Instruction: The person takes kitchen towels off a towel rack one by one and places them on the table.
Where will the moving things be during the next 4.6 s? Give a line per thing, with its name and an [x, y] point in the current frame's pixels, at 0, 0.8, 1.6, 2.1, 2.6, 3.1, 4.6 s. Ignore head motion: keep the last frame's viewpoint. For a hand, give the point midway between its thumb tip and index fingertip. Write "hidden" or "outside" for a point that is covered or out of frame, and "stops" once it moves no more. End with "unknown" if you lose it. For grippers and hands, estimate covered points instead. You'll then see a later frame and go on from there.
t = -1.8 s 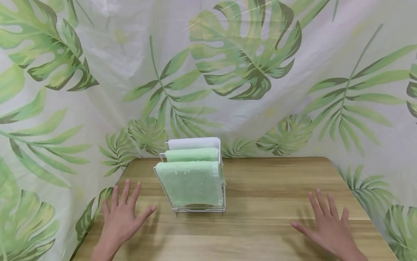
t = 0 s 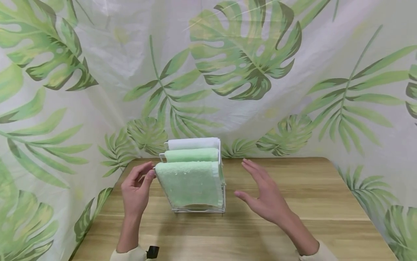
green terry towel: [191, 183] [191, 183] [191, 185] [192, 186] [192, 185] [192, 184] [190, 153]
right hand: [230, 177] [198, 165] [180, 167] [183, 166] [183, 167] [182, 163] [184, 123]

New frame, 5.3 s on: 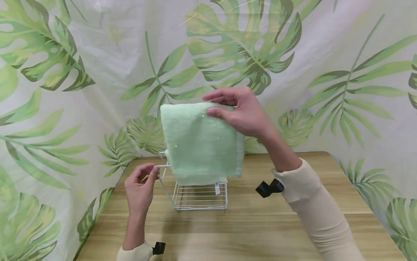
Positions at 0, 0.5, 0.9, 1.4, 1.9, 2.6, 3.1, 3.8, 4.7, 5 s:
green terry towel: [202, 143] [233, 139] [257, 142] [268, 156] [264, 184] [257, 206] [256, 205] [252, 202] stops
right hand: [198, 107] [231, 109] [258, 115] [268, 131] [258, 160] [250, 183] [249, 182] [242, 177] [240, 180] [238, 171]

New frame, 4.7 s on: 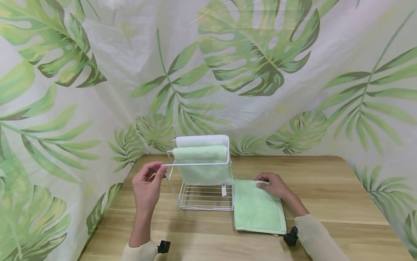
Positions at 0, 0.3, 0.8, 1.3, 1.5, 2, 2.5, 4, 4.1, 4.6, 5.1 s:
pale green towel with tag: [203, 165] [203, 165] [203, 165] [203, 165] [203, 165] [203, 165] [203, 166] [200, 162] [199, 160] [197, 149] [195, 138]
right hand: [248, 182] [246, 172] [236, 152] [219, 144] [211, 144] [199, 148] [196, 152] [194, 143] [194, 140] [192, 127] [192, 116]

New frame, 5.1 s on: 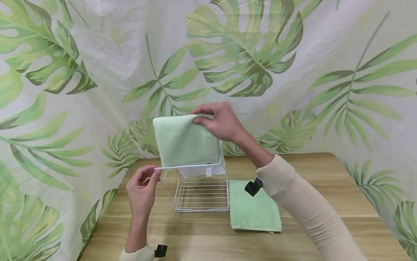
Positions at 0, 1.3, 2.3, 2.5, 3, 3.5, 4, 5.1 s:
pale green towel with tag: [187, 141] [212, 125] [277, 132] [283, 138] [297, 158] [302, 173] [304, 191] [307, 217]
right hand: [183, 119] [212, 98] [280, 106] [286, 113] [297, 134] [301, 151] [302, 168] [304, 194]

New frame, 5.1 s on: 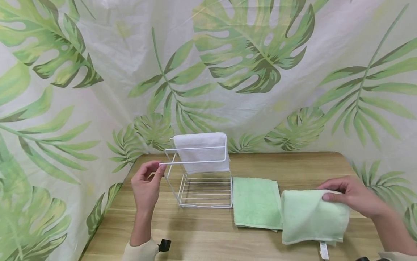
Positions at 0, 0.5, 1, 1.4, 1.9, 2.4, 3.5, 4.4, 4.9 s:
pale green towel with tag: [314, 216] [306, 207] [303, 205] [303, 205] [304, 206] [300, 208] stops
right hand: [310, 193] [301, 185] [295, 182] [292, 182] [291, 183] [288, 176] [236, 142] [217, 132] [212, 132]

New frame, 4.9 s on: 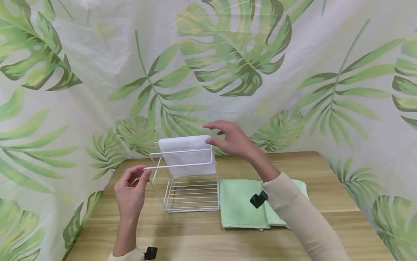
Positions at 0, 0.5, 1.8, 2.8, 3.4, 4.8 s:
white towel: [188, 155] [188, 155] [190, 156] [185, 137] [183, 125] [234, 118]
right hand: [198, 135] [186, 137] [183, 140] [182, 117] [182, 101] [235, 91]

